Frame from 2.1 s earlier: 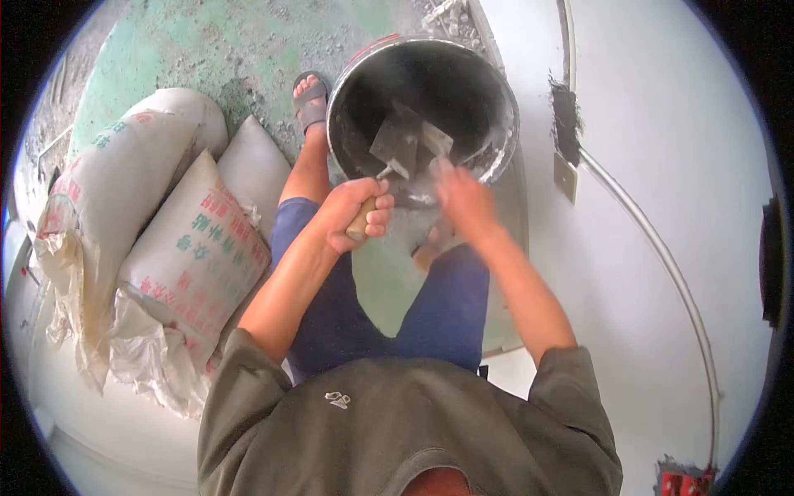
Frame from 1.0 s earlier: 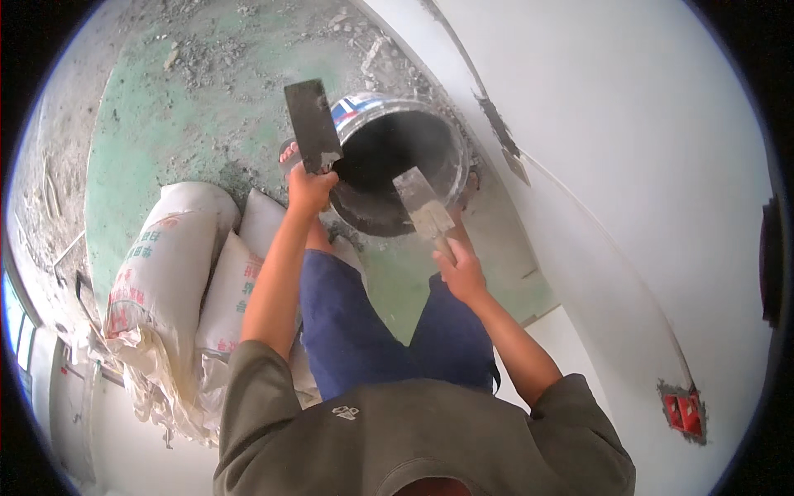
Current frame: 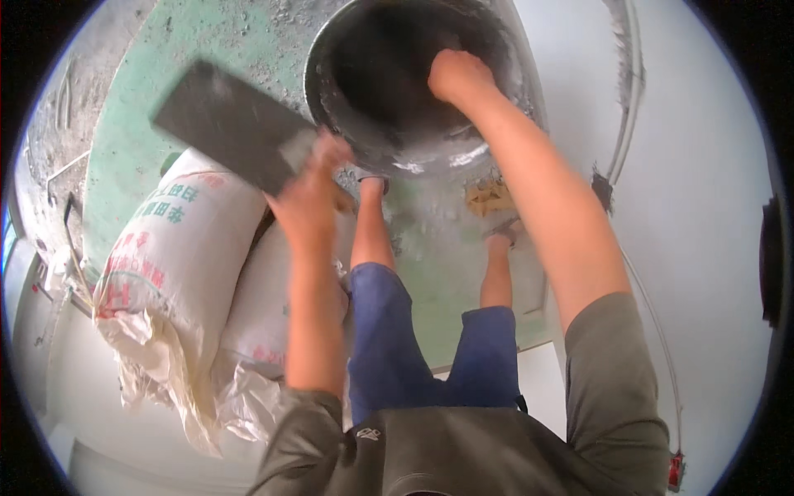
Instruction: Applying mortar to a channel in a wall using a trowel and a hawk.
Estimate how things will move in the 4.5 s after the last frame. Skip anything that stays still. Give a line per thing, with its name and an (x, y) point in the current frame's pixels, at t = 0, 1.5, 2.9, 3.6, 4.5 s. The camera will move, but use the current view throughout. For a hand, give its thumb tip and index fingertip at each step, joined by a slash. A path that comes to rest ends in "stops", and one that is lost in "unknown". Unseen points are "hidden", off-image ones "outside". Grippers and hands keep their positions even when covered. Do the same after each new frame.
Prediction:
wide rectangular trowel (hawk) with wooden handle: (236, 128) (365, 203) (383, 139) (388, 142) (538, 190)
narrow trowel with mortar-crusted handle: hidden (401, 98) (437, 138) (435, 107) (582, 242)
left hand: (321, 158)/(322, 159) (411, 236)/(412, 245) (419, 205)/(415, 200) (423, 207)/(417, 207) (508, 218)/(498, 220)
right hand: (441, 75)/(438, 72) (458, 112)/(462, 93) (488, 179)/(490, 193) (489, 164)/(485, 183) (569, 283)/(576, 272)

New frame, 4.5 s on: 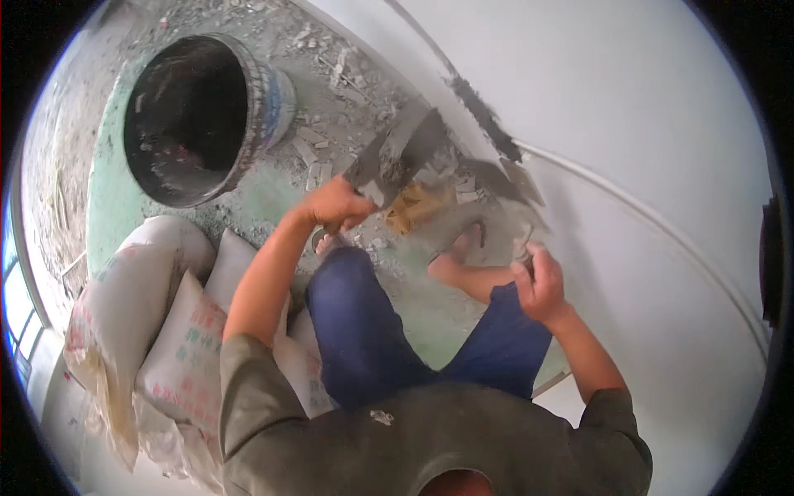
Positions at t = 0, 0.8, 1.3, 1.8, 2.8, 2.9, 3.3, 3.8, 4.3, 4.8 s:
wide rectangular trowel (hawk) with wooden handle: (397, 154) (427, 116) (423, 115) (422, 114) (425, 114) (424, 114) (425, 111) (423, 111) (410, 91) (407, 92)
narrow trowel with mortar-crusted handle: (506, 195) (469, 152) (482, 141) (490, 132) (497, 146) (490, 141) (503, 134) (492, 130) (489, 129) (486, 105)
left hand: (371, 206)/(358, 213) (401, 162)/(380, 171) (394, 158)/(384, 159) (393, 160)/(386, 158) (400, 158)/(386, 162) (398, 159)/(394, 158) (397, 156)/(389, 156) (394, 155)/(393, 153) (382, 139)/(370, 143) (382, 140)/(372, 143)
right hand: (513, 263)/(522, 243) (462, 201)/(477, 187) (472, 181)/(486, 169) (476, 176)/(492, 166) (480, 195)/(498, 182) (478, 194)/(495, 181) (490, 196)/(507, 185) (475, 190)/(492, 179) (471, 191)/(488, 179) (466, 164)/(486, 151)

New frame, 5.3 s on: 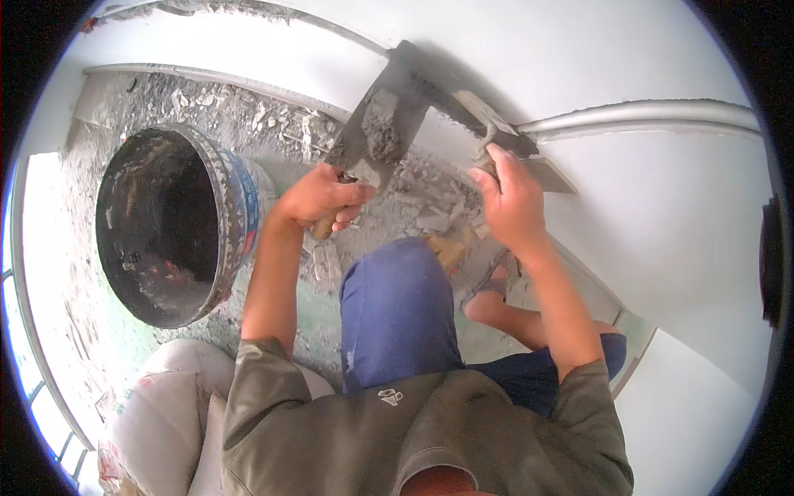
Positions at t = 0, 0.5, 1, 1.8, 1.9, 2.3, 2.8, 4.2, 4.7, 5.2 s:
wide rectangular trowel (hawk) with wooden handle: (380, 128) (375, 129) (370, 135) (340, 169) (341, 170) (331, 170) (340, 167) (319, 181) stops
narrow trowel with mortar-crusted handle: (462, 99) (482, 115) (476, 126) (469, 143) (449, 147) (505, 135) (463, 127) (434, 151) (425, 127) (455, 128)
left hand: (371, 194)/(359, 200) (371, 195)/(358, 202) (363, 199)/(347, 211) (349, 229)/(337, 244) (349, 227)/(338, 240) (340, 226)/(330, 238) (347, 222)/(334, 238) (326, 233)/(313, 252) stops
right hand: (474, 173)/(489, 149) (486, 187)/(500, 164) (482, 187)/(498, 166) (491, 213)/(505, 192) (478, 213)/(491, 194) (512, 201)/(527, 183) (472, 202)/(488, 186) (409, 185)/(414, 188) (394, 163)/(392, 174) (417, 160)/(410, 168)

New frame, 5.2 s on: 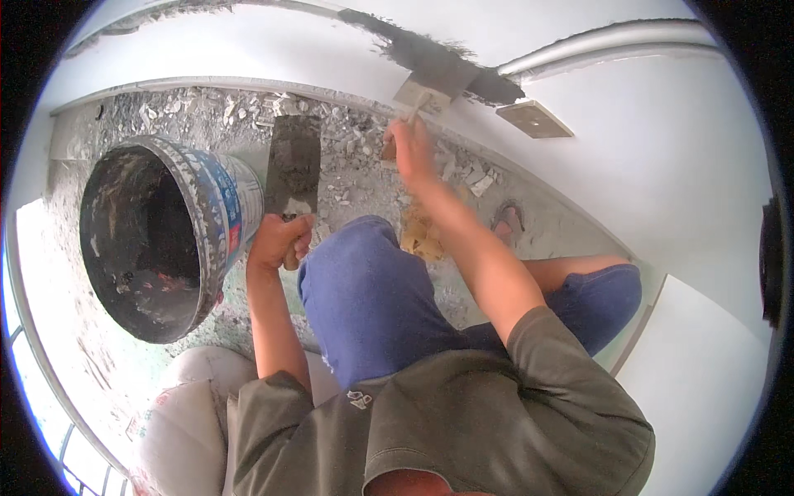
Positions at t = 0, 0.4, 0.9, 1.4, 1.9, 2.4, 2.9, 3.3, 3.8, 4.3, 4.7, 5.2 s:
narrow trowel with mortar-crusted handle: (432, 84) (421, 93) (404, 80) (402, 117) (403, 96) (451, 132) (504, 72) (493, 72) (493, 41) (508, 68) (462, 71) (434, 88)
left hand: (310, 217)/(300, 236) (306, 217)/(297, 237) (307, 218)/(298, 240) (304, 217)/(298, 236) (306, 218)/(297, 237) (311, 214)/(302, 237) (311, 213)/(305, 225) (307, 214)/(303, 224) (305, 215)/(301, 226) (309, 215)/(304, 226) (309, 214)/(302, 224) (315, 212)/(310, 221)
right hand: (396, 123)/(390, 133) (389, 138)/(387, 152) (373, 120)/(369, 141) (378, 160)/(377, 174) (375, 138)/(369, 157) (474, 189)/(499, 188) (551, 137)/(571, 138) (564, 136)/(588, 144) (567, 118)/(592, 115) (547, 154)/(558, 131) (488, 133)/(500, 112) (468, 155)/(479, 132)

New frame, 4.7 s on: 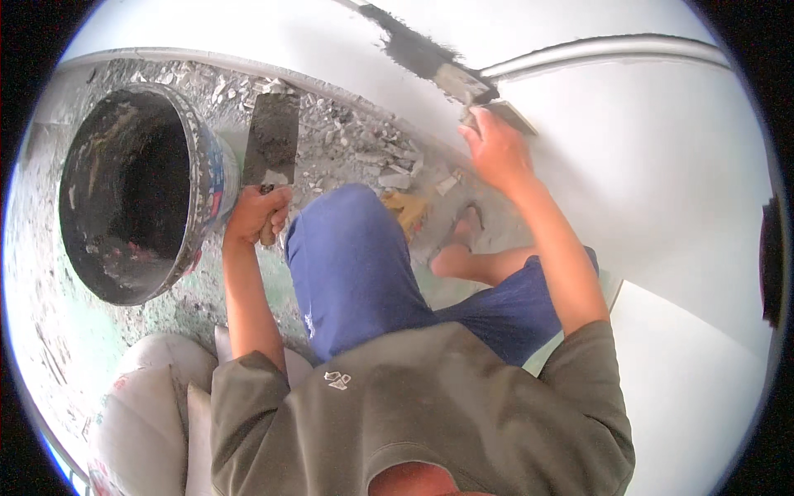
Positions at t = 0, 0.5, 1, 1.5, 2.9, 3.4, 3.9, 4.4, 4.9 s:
wide rectangular trowel (hawk) with wooden handle: (272, 139) (282, 135) (271, 143) (277, 139) (279, 137) (302, 107) (440, 105) (417, 105) (425, 88)
narrow trowel with mortar-crusted handle: (447, 74) (420, 87) (446, 107) (425, 107) (524, 110) (550, 135) (569, 137) (554, 148) (520, 131)
left hand: (289, 192)/(282, 201) (296, 190)/(289, 199) (288, 195)/(280, 204) (293, 190)/(286, 198) (291, 186)/(285, 196) (299, 170)/(290, 179) (412, 192)/(396, 198) (470, 143)/(468, 160) (481, 117)/(473, 117)
right hand: (463, 129)/(474, 112) (443, 147)/(454, 129) (447, 172)/(462, 156) (411, 174)/(425, 158) (546, 182)/(555, 163) (567, 208)/(574, 193) (583, 209)/(595, 191) (570, 218)/(582, 198) (556, 204)/(564, 181)

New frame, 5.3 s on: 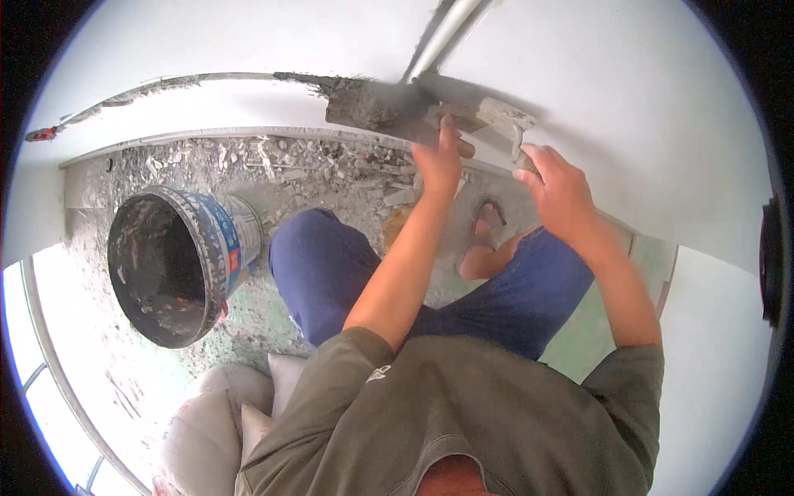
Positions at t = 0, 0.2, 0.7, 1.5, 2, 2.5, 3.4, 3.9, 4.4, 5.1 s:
wide rectangular trowel (hawk) with wooden handle: (382, 109) (383, 109) (390, 106) (393, 101) (396, 97) (397, 96) (398, 98) (393, 102) (393, 107) (389, 110)
narrow trowel with mortar-crusted handle: (481, 105) (486, 117) (482, 106) (489, 118) (489, 107) (490, 123) (491, 92) (490, 100) (478, 98) (484, 113)
left hand: (448, 120)/(445, 121) (447, 122)/(444, 123) (451, 125)/(439, 123) (443, 123)/(423, 114) (437, 123)/(421, 114) (439, 122)/(423, 117) (425, 126)/(411, 112) (425, 128)/(411, 115) (426, 133)/(411, 122) (424, 136)/(411, 125)
right hand: (521, 176)/(525, 149) (532, 184)/(539, 156) (517, 178)/(524, 155) (528, 193)/(537, 166) (521, 185)/(531, 161) (533, 187)/(539, 163) (530, 174)/(539, 147) (527, 174)/(535, 151) (517, 167)/(525, 142) (529, 177)/(536, 151)

